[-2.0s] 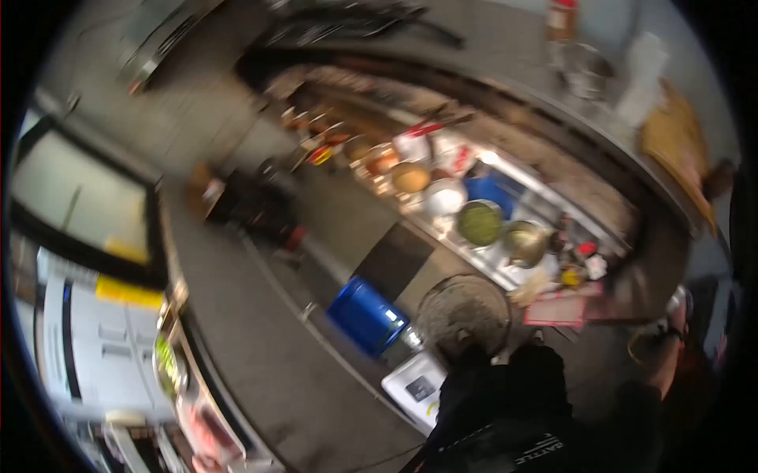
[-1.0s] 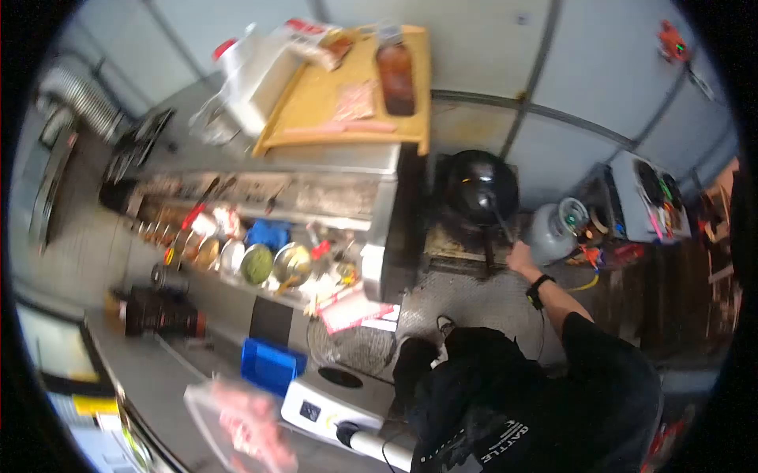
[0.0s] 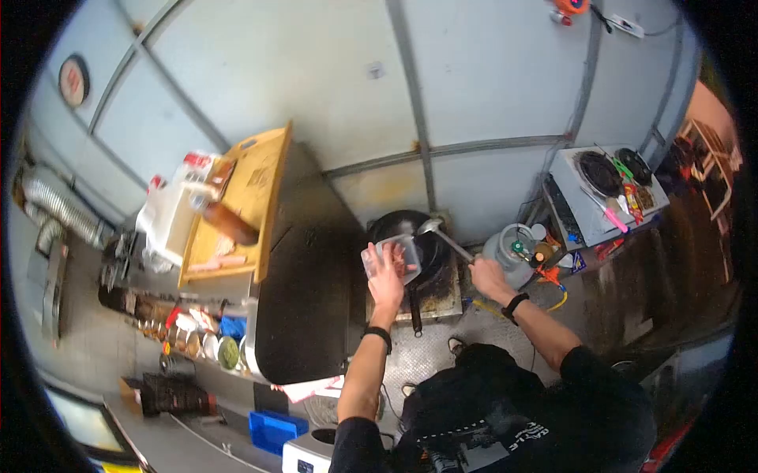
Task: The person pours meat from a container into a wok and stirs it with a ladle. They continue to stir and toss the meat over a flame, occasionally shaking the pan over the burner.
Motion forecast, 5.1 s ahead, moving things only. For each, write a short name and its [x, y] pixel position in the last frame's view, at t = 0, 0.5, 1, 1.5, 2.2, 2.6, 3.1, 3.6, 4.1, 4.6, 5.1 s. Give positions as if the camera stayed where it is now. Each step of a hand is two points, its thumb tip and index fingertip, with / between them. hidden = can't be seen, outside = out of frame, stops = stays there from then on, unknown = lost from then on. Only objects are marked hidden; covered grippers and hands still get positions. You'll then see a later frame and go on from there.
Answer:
clear plastic container: [392, 260] [387, 234] [374, 225] [379, 234] [375, 242] [387, 237] [384, 223] [382, 286] outside hidden hidden
metal ladle: [450, 241] [436, 223] [429, 228] [435, 232] [436, 237] [426, 255] [438, 222] [443, 266] [423, 266] hidden hidden
left hand: [391, 268]/[387, 244] [397, 244]/[404, 221] [382, 236]/[389, 214] [387, 244]/[395, 225] [363, 263]/[346, 240] [370, 251]/[363, 223] [387, 238]/[396, 215] [367, 323]/[341, 308] outside unknown
right hand: [472, 267]/[480, 267] [464, 252]/[466, 240] [459, 251]/[460, 239] [467, 260]/[467, 247] [479, 273]/[483, 271] [470, 277]/[474, 274] [473, 256]/[473, 243] [475, 281]/[481, 280] [438, 280]/[445, 276] [435, 271]/[439, 270] [429, 274]/[434, 274]

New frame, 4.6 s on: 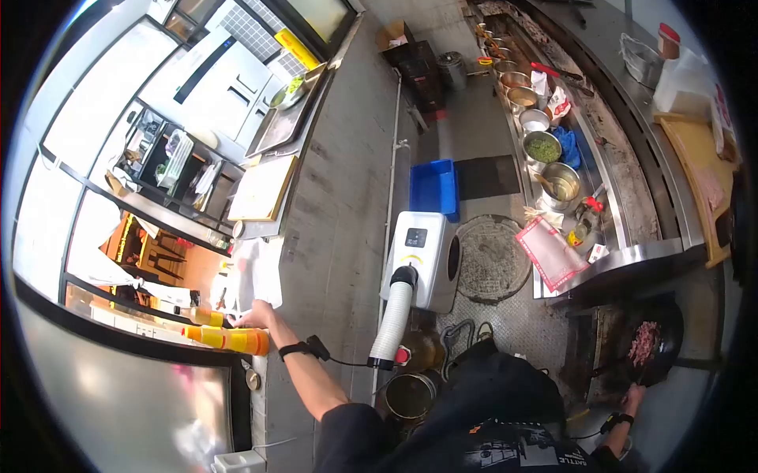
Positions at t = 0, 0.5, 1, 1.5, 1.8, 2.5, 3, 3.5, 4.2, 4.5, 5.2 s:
clear plastic container: [256, 274] [247, 257] [259, 182] hidden hidden hidden hidden hidden hidden hidden hidden
metal ladle: hidden hidden hidden hidden hidden [645, 365] [652, 379] [652, 378] [658, 374] [644, 383] [663, 359]
left hand: [254, 306]/[231, 313] [244, 287]/[224, 292] [253, 196]/[234, 205] [370, 347]/[357, 343] [377, 361]/[366, 363] [427, 359]/[431, 366] [468, 378]/[467, 376] [481, 379]/[482, 377] [494, 381]/[494, 378] [485, 391]/[488, 388] [514, 366]/[516, 363]
right hand: [634, 382]/[633, 386] [636, 381]/[633, 384] [634, 379]/[637, 379] [633, 377]/[633, 379] [635, 380]/[632, 385] [631, 386]/[631, 393] [630, 412]/[627, 419] [634, 407]/[630, 413] [642, 395]/[631, 406] [630, 410]/[623, 418] [647, 388]/[648, 389]

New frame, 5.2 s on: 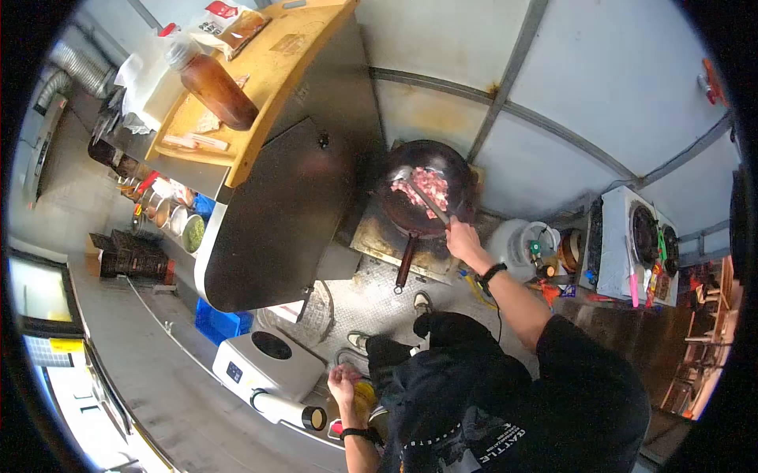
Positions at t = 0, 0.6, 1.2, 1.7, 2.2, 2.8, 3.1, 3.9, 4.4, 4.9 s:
metal ladle: [426, 199] [450, 206] [446, 226] [459, 222] [468, 200] [445, 217] [445, 228] [443, 217] [451, 213] [452, 233]
raw meat pieces: [424, 190] [422, 196] [428, 207] [425, 191] [423, 192] [417, 205] [418, 204] [418, 192] [422, 194] [431, 195]
left hand: [346, 369]/[344, 366] [409, 272]/[396, 270] [402, 288]/[399, 283] [350, 387]/[351, 371] [381, 393]/[378, 388] [414, 281]/[402, 279] [435, 270]/[429, 277] [428, 273]/[421, 283] [406, 284]/[398, 278] [398, 324]/[408, 308]
right hand: [450, 229]/[454, 226] [462, 232]/[471, 233] [475, 255]/[482, 255] [481, 256]/[486, 258] [479, 236]/[483, 246] [465, 242]/[471, 247] [469, 257]/[477, 261] [460, 246]/[468, 249] [471, 250]/[480, 251] [468, 267]/[475, 274]

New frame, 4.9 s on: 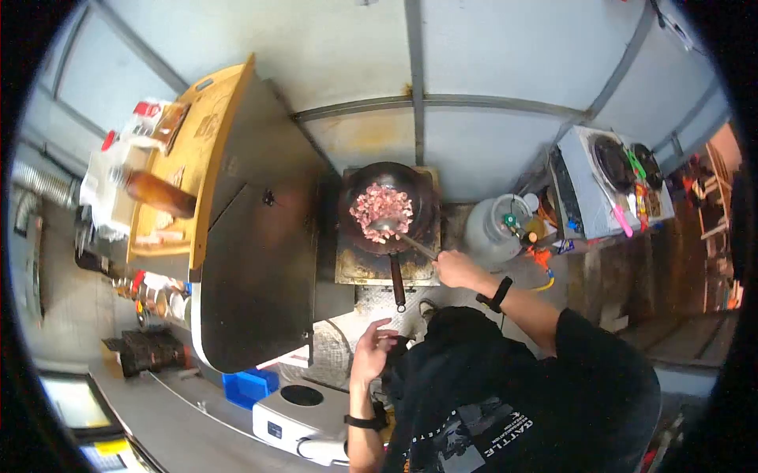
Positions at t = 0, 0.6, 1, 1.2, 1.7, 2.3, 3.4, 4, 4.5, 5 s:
metal ladle: [410, 240] [417, 223] [407, 215] [405, 210] [398, 207] [400, 230] [390, 248] [412, 237] [402, 232] [408, 224]
raw meat pieces: [381, 212] [386, 207] [377, 211] [378, 212] [376, 212] [380, 221] [351, 238] [364, 242] [367, 239] [371, 229]
left hand: [385, 340]/[389, 323] [356, 384]/[352, 374] [361, 397]/[356, 390] [363, 402]/[359, 395] [366, 402]/[362, 395] [361, 399]/[361, 394] [394, 308]/[381, 299] [362, 390]/[360, 359] [387, 433]/[354, 391] [349, 367]/[331, 341]
right hand: [435, 266]/[446, 270] [444, 240]/[448, 241] [425, 238]/[435, 247] [416, 235]/[425, 239] [414, 237]/[420, 240] [437, 244]/[441, 241] [430, 278]/[440, 276] [449, 258]/[459, 261] [430, 247]/[439, 245] [438, 246]/[447, 250]

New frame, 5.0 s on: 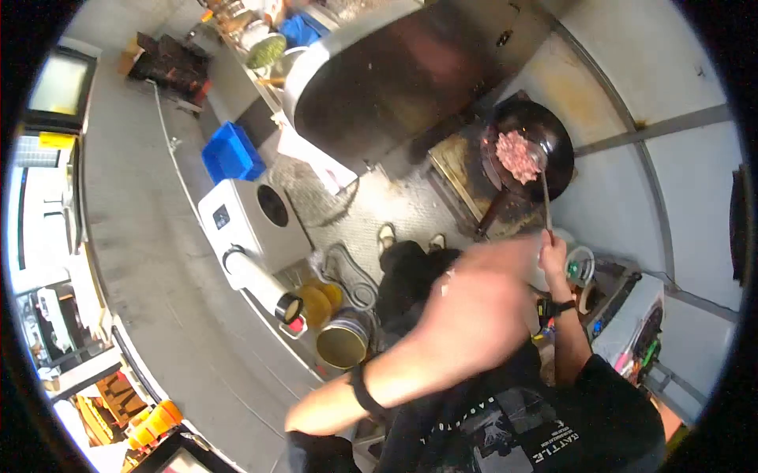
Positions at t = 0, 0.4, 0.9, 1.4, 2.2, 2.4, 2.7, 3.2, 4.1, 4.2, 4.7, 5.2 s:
metal ladle: [545, 189] [547, 186] [543, 180] [543, 189] [546, 181] [542, 181] [559, 186] [554, 192] [570, 203] [572, 222] [570, 207] [575, 212]
black wok: [528, 151] [528, 151] [528, 151] [528, 151] [528, 151] [528, 151] [528, 151] [530, 155] [553, 170] [544, 175] [552, 160] [562, 162]
raw meat pieces: [516, 156] [524, 153] [521, 157] [525, 154] [532, 153] [541, 153] [549, 161] [554, 160] [569, 175] [577, 177] [577, 165] [582, 172]
left hand: [522, 289]/[535, 243] [287, 320]/[262, 299] [270, 317]/[245, 283] [287, 321]/[259, 305] [280, 309]/[258, 305] [341, 266]/[338, 254] [459, 227]/[454, 220] [512, 222]/[500, 225] [506, 235]/[492, 234] [489, 241]/[475, 240] [502, 211]/[491, 213] [511, 211]/[503, 212]
right hand: [546, 231]/[544, 240] [550, 228]/[550, 237] [545, 220]/[544, 229] [538, 225]/[538, 234] [537, 209]/[532, 224] [541, 211]/[537, 231] [551, 218]/[549, 229] [546, 228]/[539, 245] [560, 234]/[555, 248] [560, 253]/[554, 268] [566, 250]/[562, 262] [580, 251]/[578, 263]

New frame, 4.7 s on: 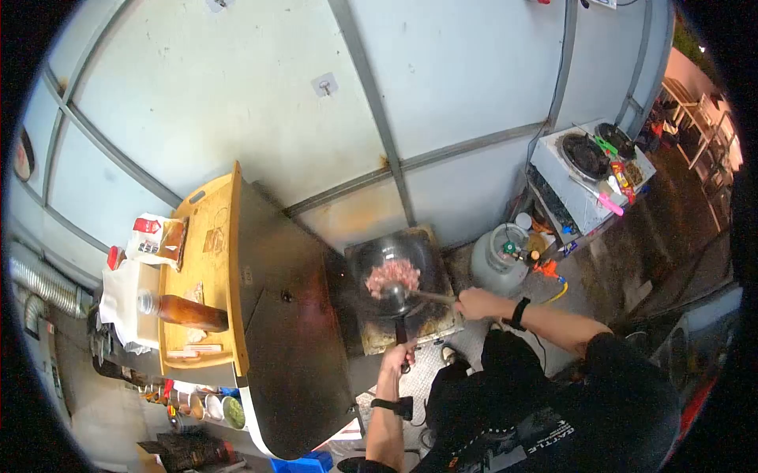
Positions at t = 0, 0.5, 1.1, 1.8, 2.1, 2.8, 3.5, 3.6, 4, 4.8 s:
metal ladle: [424, 294] [428, 293] [435, 300] [418, 278] [421, 280] [423, 298] [419, 292] [416, 282] [407, 281] [417, 271]
left hand: [414, 343]/[411, 355] [414, 340]/[412, 347] [425, 347]/[417, 355] [399, 360]/[408, 364] [380, 403]/[384, 400] [416, 342]/[410, 345] [422, 336]/[419, 348] [422, 335]/[422, 346] [388, 392]/[390, 392] [385, 420]/[382, 415]
right hand: [456, 310]/[469, 309] [461, 297]/[474, 295] [471, 313]/[482, 311] [440, 297]/[451, 302] [439, 296]/[451, 308] [451, 319]/[463, 321] [442, 310]/[452, 313] [439, 303]/[448, 305] [429, 298]/[436, 298] [438, 299]/[448, 306]

